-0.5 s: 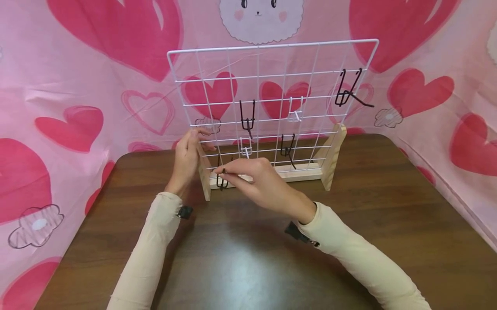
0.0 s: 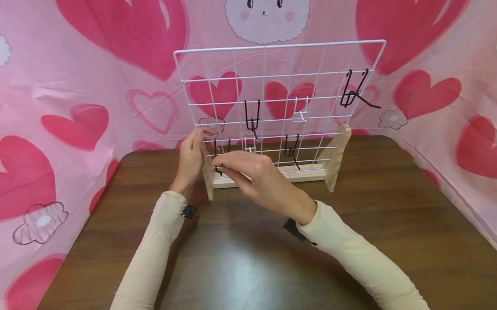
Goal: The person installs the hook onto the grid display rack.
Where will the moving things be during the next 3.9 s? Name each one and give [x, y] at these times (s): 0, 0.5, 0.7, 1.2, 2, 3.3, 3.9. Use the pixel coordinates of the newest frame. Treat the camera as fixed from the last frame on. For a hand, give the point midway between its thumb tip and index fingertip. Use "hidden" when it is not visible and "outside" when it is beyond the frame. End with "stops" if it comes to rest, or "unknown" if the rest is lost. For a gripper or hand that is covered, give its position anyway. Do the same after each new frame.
black wire hook: [221, 159] [220, 139] [220, 130] [222, 113] [223, 93] [219, 98] [222, 99]
right hand: [215, 169] [214, 152] [215, 146] [214, 132] [210, 113] [212, 120] [248, 143]

